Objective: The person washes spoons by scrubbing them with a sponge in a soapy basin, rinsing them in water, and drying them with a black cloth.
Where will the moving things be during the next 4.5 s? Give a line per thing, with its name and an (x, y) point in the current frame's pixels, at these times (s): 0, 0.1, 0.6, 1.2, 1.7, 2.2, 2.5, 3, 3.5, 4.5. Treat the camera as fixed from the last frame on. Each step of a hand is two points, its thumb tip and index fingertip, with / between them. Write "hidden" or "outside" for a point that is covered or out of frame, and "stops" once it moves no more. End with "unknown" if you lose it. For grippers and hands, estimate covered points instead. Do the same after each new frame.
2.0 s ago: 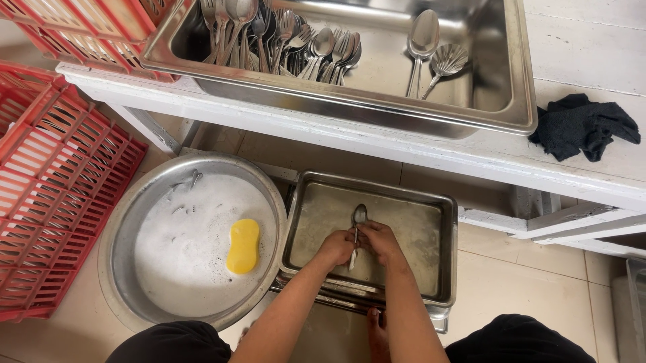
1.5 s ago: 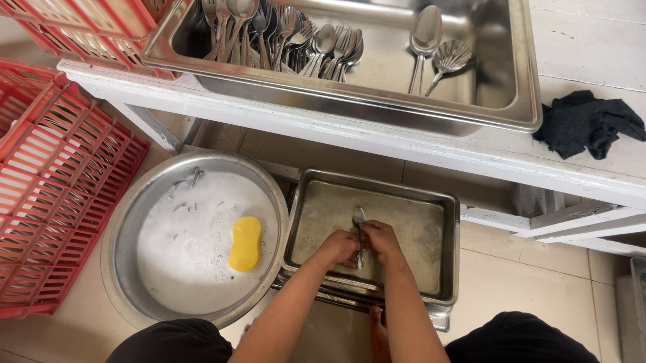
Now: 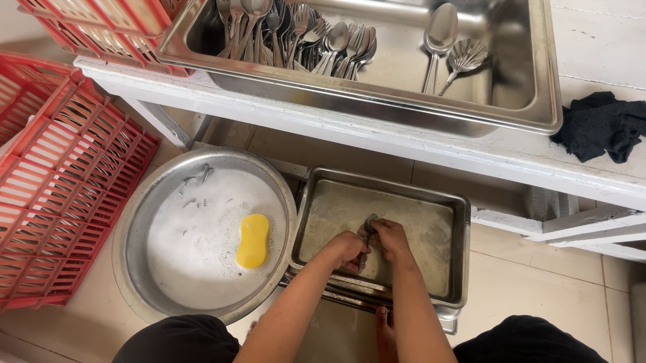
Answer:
metal spoon: (366, 240) (366, 239) (367, 236) (368, 239) (369, 238) (369, 240) (369, 227) (369, 243) stops
left hand: (370, 248)/(368, 251) (367, 247)/(366, 245) (370, 244)/(367, 240) (369, 246)/(368, 245) (377, 247)/(374, 242) (374, 242)/(372, 248) (367, 237)/(369, 235) (373, 248)/(372, 253) (369, 241)/(368, 236) (371, 248)/(371, 247)

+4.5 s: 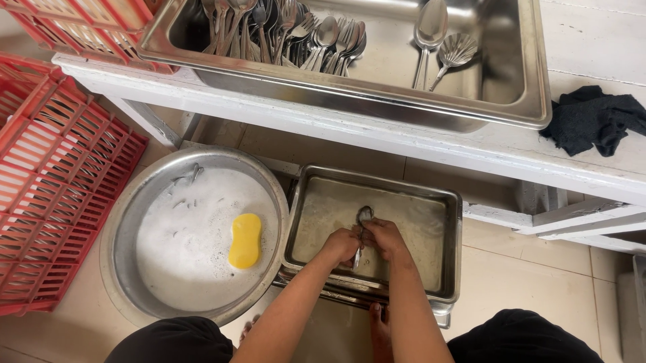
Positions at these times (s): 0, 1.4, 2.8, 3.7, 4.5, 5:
metal spoon: (360, 237) (360, 231) (363, 238) (361, 237) (349, 226) (354, 243)
left hand: (363, 245)/(364, 245) (362, 235)/(360, 234) (368, 244)/(366, 248) (363, 243)/(362, 242) (347, 238)/(347, 244) (356, 259)/(356, 259)
right hand: (360, 219)/(361, 221) (359, 217)/(358, 222) (363, 216)/(362, 220) (358, 219)/(357, 224) (362, 232)/(365, 227) (365, 242)/(368, 232)

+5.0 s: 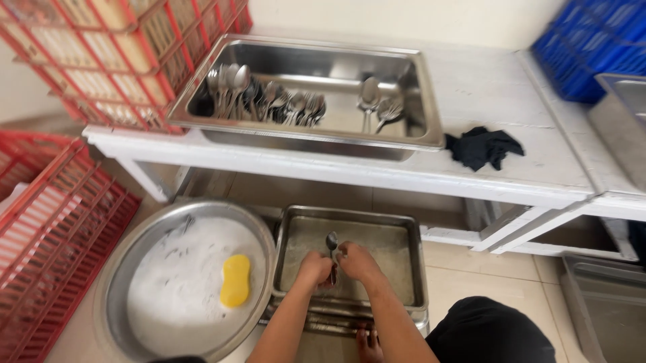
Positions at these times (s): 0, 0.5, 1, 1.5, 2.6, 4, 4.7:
metal spoon: (332, 257) (420, 207) (465, 166) (504, 145) (339, 202) (317, 167) (344, 194)
black cloth: (487, 147) (487, 147) (493, 143) (540, 145) (346, 170) (321, 194) (357, 167)
left hand: (335, 267)/(335, 270) (420, 212)/(422, 220) (464, 174)/(462, 180) (497, 162)/(499, 166) (336, 231)/(340, 240) (318, 210)/(321, 218) (340, 231)/(343, 237)
right hand: (341, 255)/(343, 249) (467, 165)/(472, 159) (494, 146)/(495, 144) (590, 132)/(572, 127) (354, 157)/(347, 160) (319, 188)/(317, 190) (354, 159)/(353, 149)

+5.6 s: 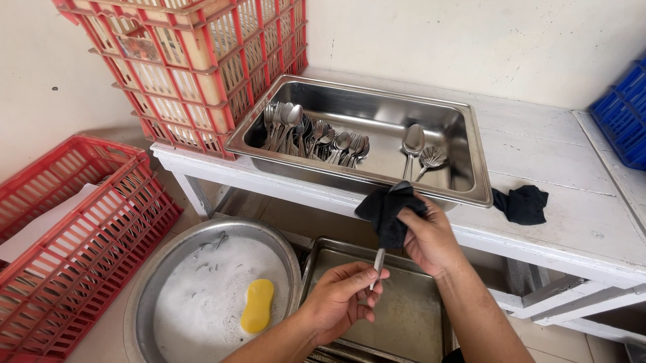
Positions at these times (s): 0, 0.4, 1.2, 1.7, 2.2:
metal spoon: (386, 238) (372, 217) (385, 235) (370, 219) (375, 231)
black cloth: (390, 214) (369, 232) (400, 217) (373, 234) (388, 226)
left hand: (377, 273)/(388, 276) (363, 257)/(362, 268) (365, 274)/(379, 279) (352, 263)/(360, 274) (357, 269)/(368, 275)
right hand: (398, 209)/(395, 198) (377, 234)/(370, 219) (407, 202)/(402, 200) (381, 230)/(381, 207) (392, 224)/(395, 205)

